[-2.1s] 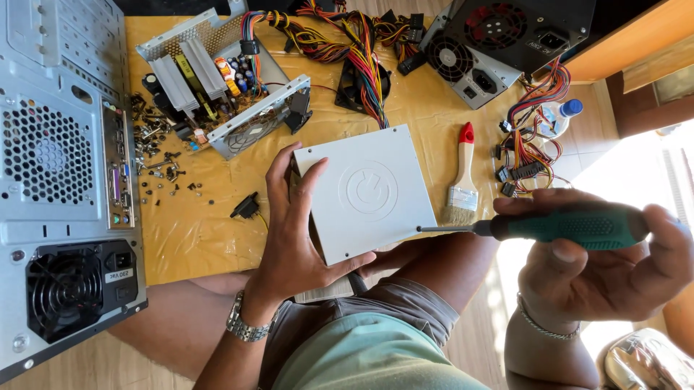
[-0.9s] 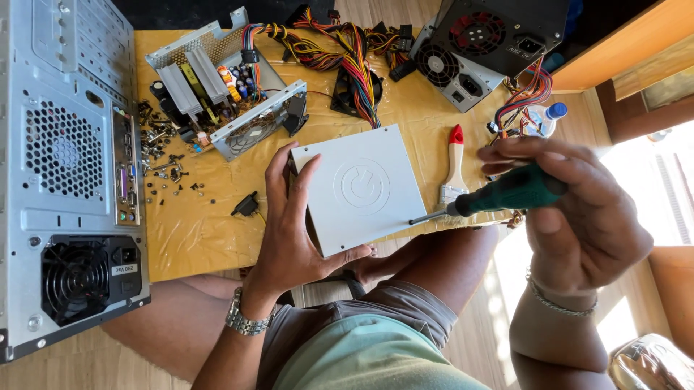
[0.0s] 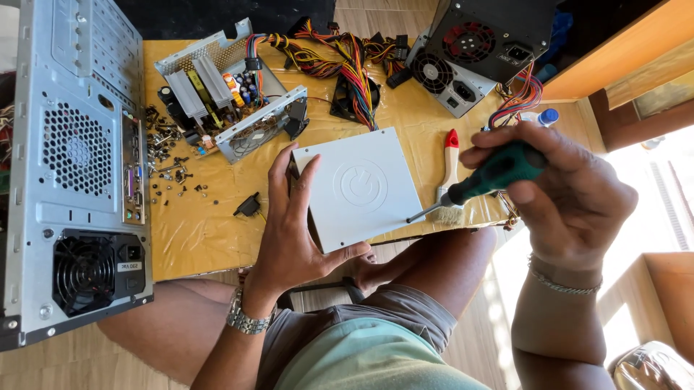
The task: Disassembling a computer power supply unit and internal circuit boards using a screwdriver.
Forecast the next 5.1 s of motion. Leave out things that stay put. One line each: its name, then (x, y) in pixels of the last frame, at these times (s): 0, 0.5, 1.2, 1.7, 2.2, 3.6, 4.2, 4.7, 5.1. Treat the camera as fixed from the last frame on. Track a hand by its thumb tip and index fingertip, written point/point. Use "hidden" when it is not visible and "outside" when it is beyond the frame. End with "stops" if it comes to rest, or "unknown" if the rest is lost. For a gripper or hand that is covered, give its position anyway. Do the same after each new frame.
white metal power supply cover: (358, 190) (359, 188) (360, 189) (360, 189) (361, 187) (371, 186) stops
small metal screw: (409, 221) (412, 218) (412, 219) (413, 218) (413, 218) (448, 229) (496, 228) (513, 234) (503, 248)
left hand: (370, 251)/(319, 156) (371, 248)/(319, 156) (371, 248)/(320, 159) (372, 247)/(318, 158) (370, 246)/(320, 158) (383, 245)/(383, 132) (386, 246)/(389, 137) (398, 238)/(386, 140) (394, 240)/(382, 146)
right hand: (514, 189)/(527, 124) (531, 183)/(543, 119) (534, 195)/(541, 133) (534, 190)/(541, 128) (548, 195)/(541, 127) (497, 183)/(514, 119) (501, 198)/(507, 145) (511, 208)/(510, 144) (538, 180)/(512, 123)

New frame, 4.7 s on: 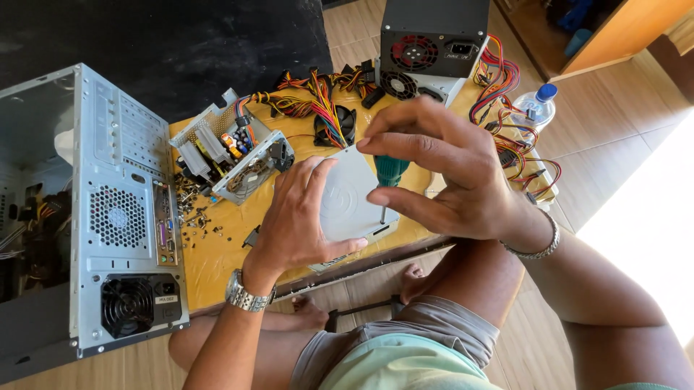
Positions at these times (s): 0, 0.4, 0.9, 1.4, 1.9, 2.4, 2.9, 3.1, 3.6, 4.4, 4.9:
green-handled screwdriver: (388, 175) (383, 175) (382, 174) (420, 177) (465, 155) (451, 151) (422, 151) (406, 169) (388, 176) stops
white metal power supply cover: (343, 202) (342, 203) (342, 203) (346, 201) (338, 202) (338, 202) (338, 202) (338, 202) (338, 202) (335, 194) (303, 66)
small metal screw: (383, 222) (376, 236) (374, 238) (379, 229) (373, 217) (361, 210) hidden hidden hidden hidden hidden
left hand: (367, 243)/(334, 159) (366, 246)/(334, 164) (363, 245)/(333, 161) (364, 252)/(339, 170) (386, 236)/(364, 203) (365, 209)/(359, 207) (224, 225)/(220, 214) (227, 243)/(222, 231) (217, 242)/(214, 231) (215, 247)/(213, 242) (219, 251)/(216, 246)
right hand: (371, 199)/(363, 146) (388, 171)/(350, 130) (367, 171)/(364, 123) (435, 177)/(438, 135) (508, 141)/(532, 92) (492, 135)/(514, 93) (427, 161)/(462, 164) (401, 178)/(422, 183) (365, 189)/(377, 166) (287, 233)/(290, 152) (266, 96)/(282, 36)

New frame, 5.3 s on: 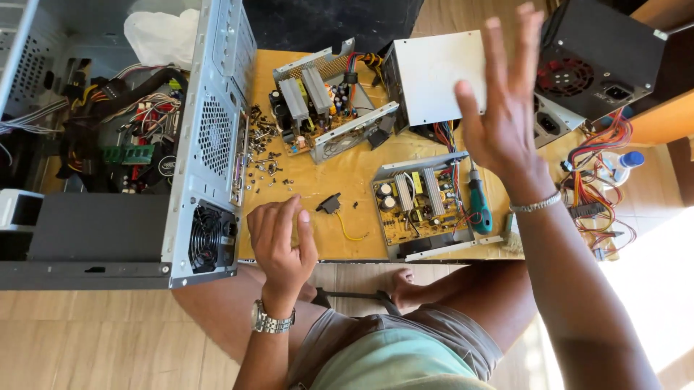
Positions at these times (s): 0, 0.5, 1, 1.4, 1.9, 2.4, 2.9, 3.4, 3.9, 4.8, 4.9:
green-handled screwdriver: (476, 193) (476, 193) (476, 193) (476, 193) (476, 193) (476, 193) (476, 193) (476, 193) (476, 193) (479, 189) (492, 192)
power supply base with yellow circuit board: (424, 207) (424, 207) (424, 207) (424, 207) (424, 207) (426, 197) (430, 196) (436, 196) (439, 196) (427, 207) (427, 207)
black power socket with yellow wire: (330, 204) (332, 201) (468, 290) (499, 320) (467, 255) (467, 252) (470, 248) stops
left hand: (302, 213)/(302, 199) (344, 205)/(330, 201) (465, 309)/(492, 292) (478, 299)/(495, 291) (510, 272)/(494, 241) (502, 256)/(490, 236) (498, 253)/(490, 236) (494, 243)/(491, 233) (495, 244)/(490, 234) (356, 219)/(352, 206) (345, 222)/(341, 213)
right hand: (461, 78)/(493, 23) (489, 256)/(470, 248) (541, 327)/(501, 270) (529, 322)/(512, 301) (490, 267)/(496, 250) (480, 260)/(485, 249) (491, 252)/(500, 249) (491, 245)/(507, 244) (517, 245)/(522, 244) (477, 192)/(486, 184) (495, 195)/(495, 178)

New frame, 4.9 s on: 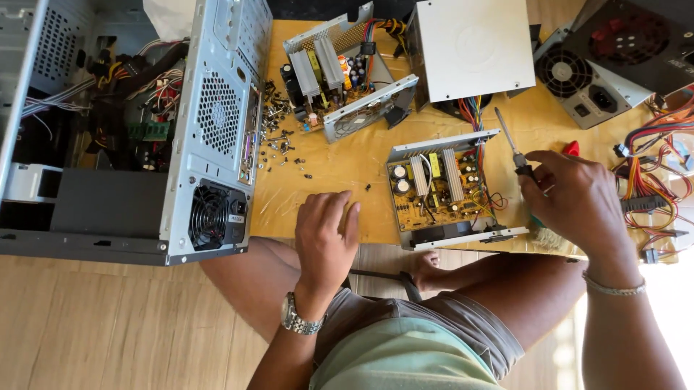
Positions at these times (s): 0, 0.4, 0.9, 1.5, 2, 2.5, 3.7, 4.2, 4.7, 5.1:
green-handled screwdriver: (525, 175) (577, 202) (565, 222) (576, 272) (553, 314) (559, 314) (546, 318) (535, 320) (527, 323) (525, 324)
small metal screw: hidden hidden hidden (333, 172) (474, 237) (483, 247) (503, 237) (499, 236) (501, 239) (499, 243)
left hand: (354, 203)/(349, 194) (302, 197)/(299, 190) (294, 167)/(296, 153) (326, 180)/(315, 168) (461, 241)/(471, 230) (485, 253)/(493, 245) (521, 235)/(527, 223) (522, 228)/(527, 220) (522, 221)/(522, 214) (520, 220)/(522, 213)
right hand: (528, 179)/(530, 160) (583, 205)/(575, 187) (571, 230)/(569, 205) (565, 290)/(580, 256) (543, 327)/(553, 295) (564, 331)/(555, 292) (555, 328)/(542, 305) (520, 335)/(533, 312) (525, 327)/(522, 338) (539, 316)/(497, 324)

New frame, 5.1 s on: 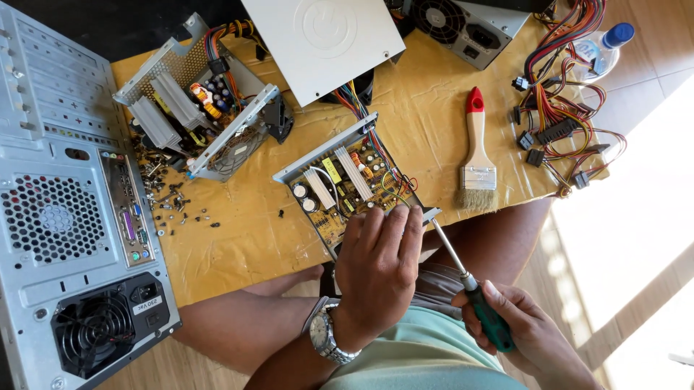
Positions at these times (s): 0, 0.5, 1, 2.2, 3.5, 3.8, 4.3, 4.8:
green-handled screwdriver: (475, 295) (477, 291) (479, 289) (474, 289) (479, 282) (479, 279) stops
small metal screw: (432, 219) (433, 217) (432, 215) (429, 211) (425, 208) stops
right hand: (485, 283)/(451, 302) (479, 295)/(470, 298) (477, 295)/(471, 298) (478, 294)/(468, 291) (479, 293)/(483, 292) (486, 283)/(479, 283) (487, 269)/(468, 291) (480, 282)/(481, 288)

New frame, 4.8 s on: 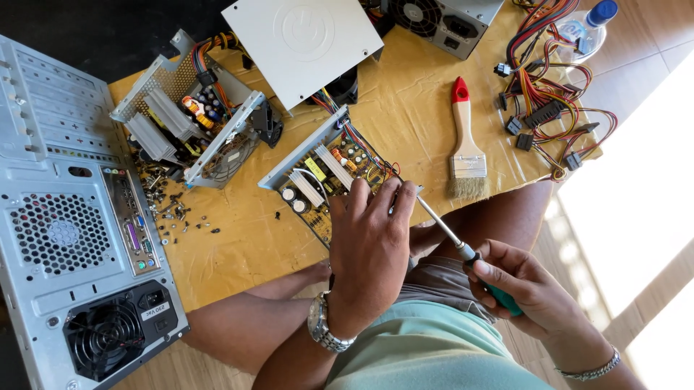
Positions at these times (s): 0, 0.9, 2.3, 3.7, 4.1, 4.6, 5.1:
green-handled screwdriver: (474, 262) (477, 261) (425, 227) (460, 285) (474, 290) (484, 283) (482, 270)
power supply base with yellow circuit board: (333, 180) (337, 181) (340, 173) (340, 173) (340, 173) (340, 173) (334, 157)
small metal screw: hidden hidden hidden (377, 256) (386, 270) (411, 233) (410, 207)
left hand: (393, 201)/(409, 188) (396, 204)/(412, 191) (190, 261)/(177, 254) (374, 281)/(363, 260) (389, 282)/(378, 262) (436, 269)/(404, 225) (388, 200)/(393, 174)
right hand: (476, 269)/(478, 275) (478, 265)/(479, 275) (422, 239)/(405, 217) (453, 302)/(446, 265) (466, 305)/(462, 267) (491, 292)/(470, 269) (490, 285)/(472, 252)

